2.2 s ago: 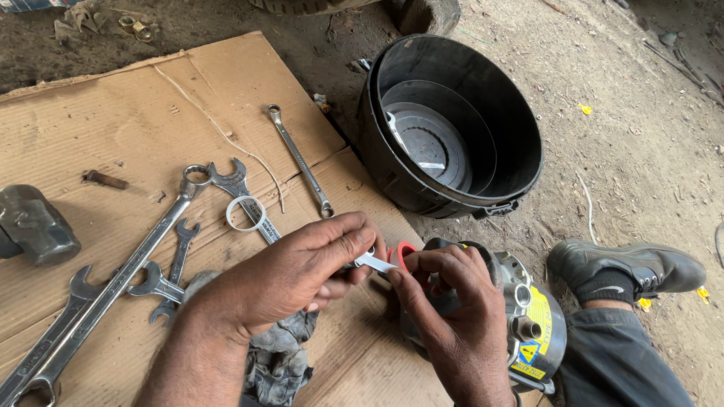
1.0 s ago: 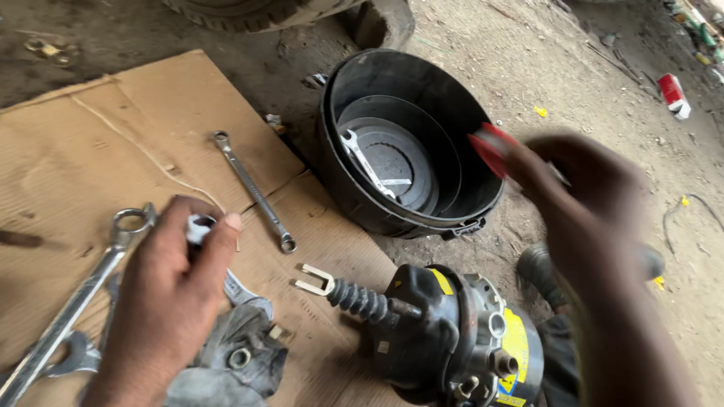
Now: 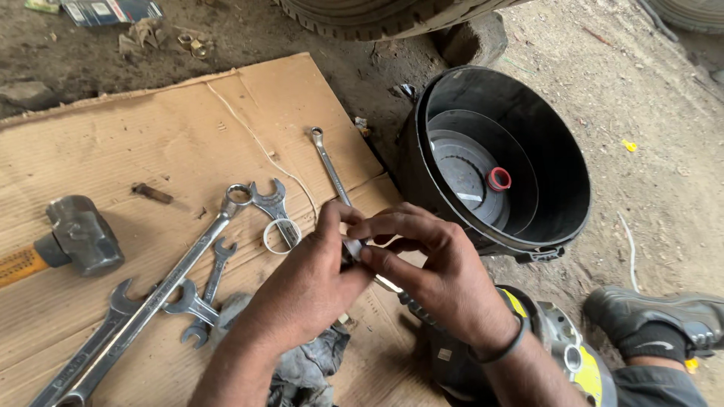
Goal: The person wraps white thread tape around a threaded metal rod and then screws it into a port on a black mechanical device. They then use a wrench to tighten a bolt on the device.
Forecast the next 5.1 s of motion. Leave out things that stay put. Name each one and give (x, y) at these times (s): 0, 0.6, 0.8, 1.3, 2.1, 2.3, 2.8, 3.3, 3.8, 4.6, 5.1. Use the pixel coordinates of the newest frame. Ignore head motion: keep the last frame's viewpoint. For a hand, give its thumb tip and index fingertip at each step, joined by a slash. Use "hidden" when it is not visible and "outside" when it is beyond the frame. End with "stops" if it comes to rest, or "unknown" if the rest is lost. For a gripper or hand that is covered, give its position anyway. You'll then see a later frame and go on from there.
threaded metal fitting: (352, 249) (383, 241) (383, 248) (384, 266) outside (634, 393) (610, 392) (605, 380) (607, 385) (588, 366) (589, 382)
black brake chamber with yellow labels: (526, 350) (526, 350) (526, 350) (526, 350) (516, 380) (518, 381) (517, 378) (513, 375) (515, 373) (511, 366) (512, 378)
left hand: (375, 267)/(353, 221) (375, 239)/(374, 245) (373, 234)/(375, 254) (379, 244)/(379, 279) (373, 290)/(344, 299) (368, 279)/(337, 294) (367, 281)/(338, 299) (361, 277)/(329, 286) (362, 270)/(328, 275) (371, 274)/(343, 292) (378, 272)/(351, 284)
right hand: (366, 258)/(354, 235) (398, 255)/(396, 230) (388, 270)/(395, 235) (379, 285)/(387, 252) outside/(610, 373) (598, 391)/(599, 352) (594, 398)/(578, 359) (569, 376)/(590, 374) (585, 385)/(597, 357) (564, 380)/(592, 377) (573, 377)/(608, 382)

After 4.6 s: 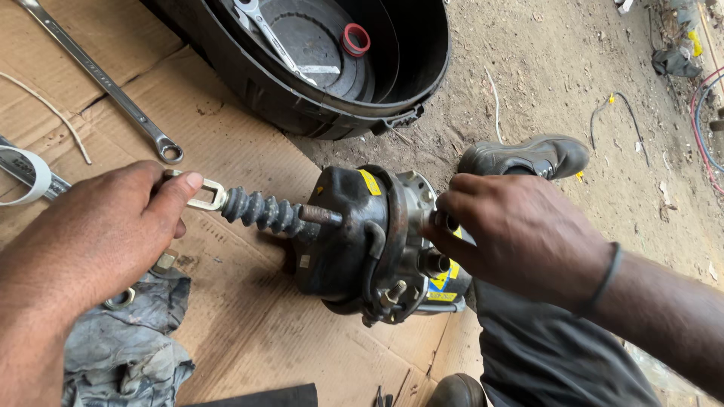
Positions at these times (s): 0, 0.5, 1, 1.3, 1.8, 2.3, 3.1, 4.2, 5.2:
threaded metal fitting: (441, 220) (443, 235) (429, 223) (433, 223) (438, 230) (434, 217) (443, 247) stops
black brake chamber with yellow labels: (382, 243) (378, 268) (369, 249) (366, 248) (372, 260) (376, 239) (392, 250) (363, 283) (420, 288)
left hand: (187, 187)/(160, 222) (181, 182)/(161, 208) (182, 180)/(153, 220) (180, 183)/(151, 223) (184, 179)/(151, 185) (191, 183)/(165, 225) (207, 180)/(212, 206) (177, 139)/(160, 158) (415, 274)/(409, 246)
right hand: (426, 241)/(453, 229) (434, 236)/(467, 229) (435, 236)/(459, 219) (426, 230)/(472, 239) (457, 230)/(464, 200) (438, 238)/(460, 213) (489, 206)/(442, 211) (447, 259)/(407, 255) (454, 262)/(426, 253)

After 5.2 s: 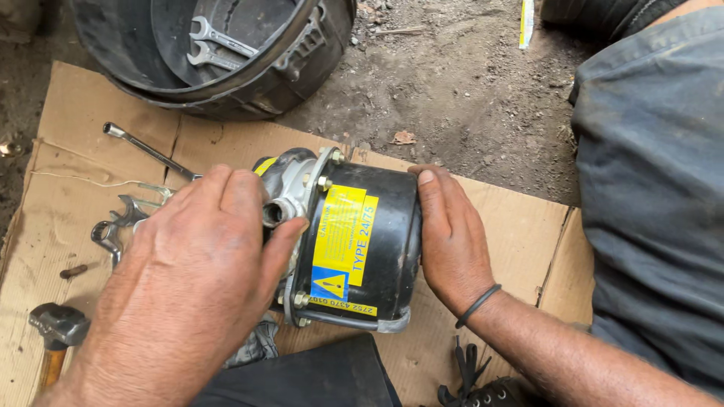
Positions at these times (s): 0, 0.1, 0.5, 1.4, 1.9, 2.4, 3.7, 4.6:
threaded metal fitting: (276, 211) (276, 211) (276, 211) (276, 211) (276, 211) hidden (231, 219) (295, 190)
black brake chamber with yellow labels: (322, 240) (322, 238) (331, 243) (218, 249) (218, 249) (218, 249) (238, 263) (219, 272)
large double open-end wrench: (136, 211) (136, 211) (136, 211) (136, 211) (161, 219) outside (360, 158) (438, 139)
white plastic tape cover ring: hidden hidden hidden (167, 237) (133, 281) stops
left hand: (289, 231)/(244, 211) (290, 234)/(247, 211) (304, 231)/(266, 197) (179, 250)/(144, 227) (132, 290)/(126, 294) (105, 274)/(92, 283) (166, 197)/(193, 204) (192, 195)/(191, 187)
right hand: (430, 179)/(417, 175) (425, 182)/(416, 173) (431, 177)/(420, 170) (236, 329)/(215, 307) (187, 251)/(200, 239) outside/(4, 233) (357, 142)/(363, 143) (469, 118)/(484, 98)

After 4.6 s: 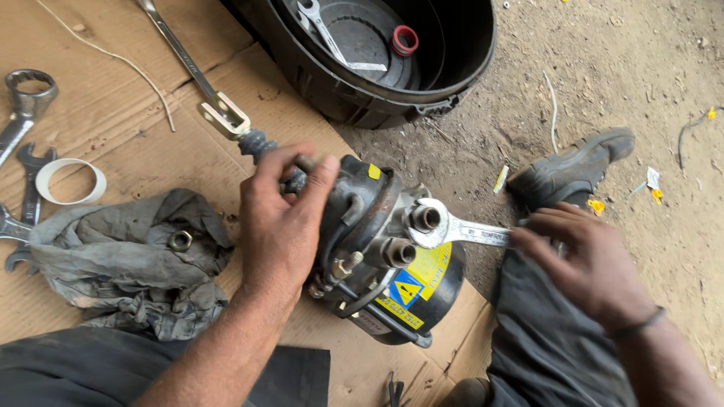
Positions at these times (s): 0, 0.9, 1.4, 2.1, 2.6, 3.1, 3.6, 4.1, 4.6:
threaded metal fitting: (425, 218) (433, 238) (433, 238) (429, 239) (421, 272) (378, 294) (413, 258) (370, 325) (367, 335)
black brake chamber with yellow labels: (385, 254) (390, 269) (411, 267) (410, 256) (388, 289) (378, 291) (364, 278) (341, 309) (324, 328)
large double open-end wrench: (503, 236) (492, 360) (529, 242) (503, 210) (414, 359) (501, 294) (501, 274) (470, 337) outside
left hand: (328, 167)/(305, 153) (372, 178)/(344, 134) (372, 211)/(376, 162) (369, 202)/(375, 162) (380, 212)/(394, 188) (331, 195)/(318, 189) (345, 141)/(335, 154) (302, 162)/(299, 170) (292, 165)/(288, 170)
right hand: (525, 236)/(524, 227) (489, 376)/(488, 341) (482, 236)/(489, 249) (454, 224)/(496, 227) (420, 387)/(408, 374) (466, 293)/(482, 312) (465, 272)/(475, 280) (429, 360)/(462, 353) outside

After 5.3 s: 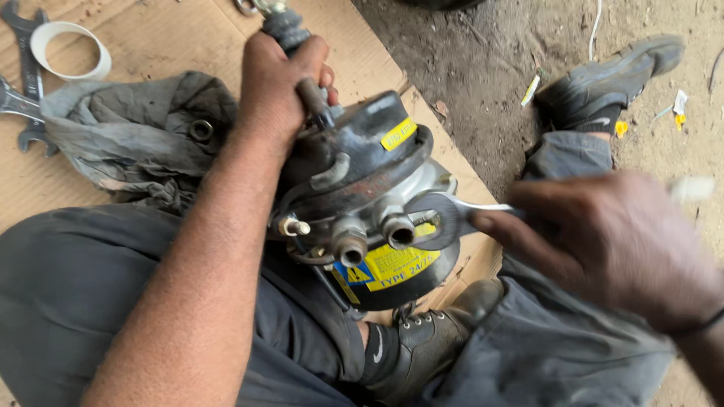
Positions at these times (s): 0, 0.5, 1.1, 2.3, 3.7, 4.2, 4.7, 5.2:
threaded metal fitting: (399, 233) (386, 237) (385, 243) (379, 242) (375, 229) (380, 241) (383, 245) (379, 226)
black brake chamber with yellow labels: (368, 206) (361, 205) (360, 206) (359, 208) (357, 192) (362, 206) (361, 202) (359, 191)
large double open-end wrench: (543, 209) (514, 169) (476, 183) (522, 196) (491, 281) (492, 169) (482, 240) (503, 290)
left hand: (324, 41)/(317, 49) (319, 42)/(316, 56) (321, 39)/(317, 55) (334, 28)/(316, 42) (321, 33)/(313, 46) (330, 25)/(319, 44) (321, 29)/(312, 45) (321, 32)/(316, 45)
right hand: (486, 230)/(519, 225) (482, 204)/(555, 186) (440, 212)/(507, 182) (481, 227)/(537, 211) (464, 275)/(483, 291) (461, 214)/(523, 180) (445, 234)/(475, 227) (481, 286)/(488, 293)

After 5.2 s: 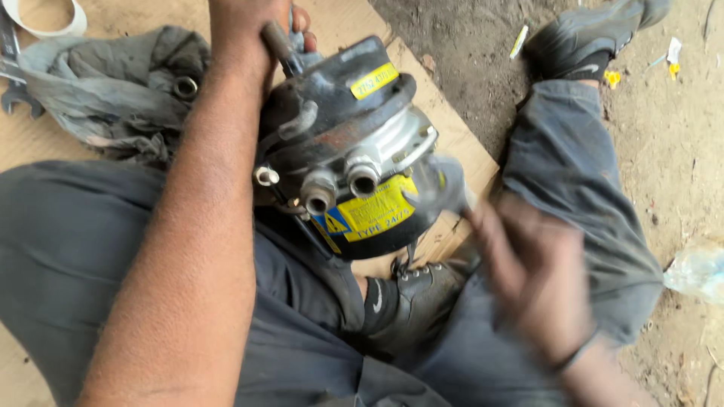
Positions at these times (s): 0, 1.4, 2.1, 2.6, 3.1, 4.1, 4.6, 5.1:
threaded metal fitting: (362, 177) (362, 177) (359, 188) (349, 193) (364, 191) (352, 197) (378, 193) (363, 179)
large double open-end wrench: (492, 224) (415, 246) (454, 99) (420, 131) (408, 235) (421, 107) (470, 99) (444, 237)
left hand: outside outside/(301, 14) outside/(298, 8) outside/(294, 19) (289, 6)/(294, 29) outside/(299, 13) outside/(309, 17) unknown
right hand: (470, 220)/(478, 230) (417, 265)/(413, 259) (428, 136)/(470, 110) (412, 158)/(481, 129) (399, 205)/(408, 239) (400, 148)/(446, 115) (485, 143)/(527, 78) (441, 249)/(459, 258)

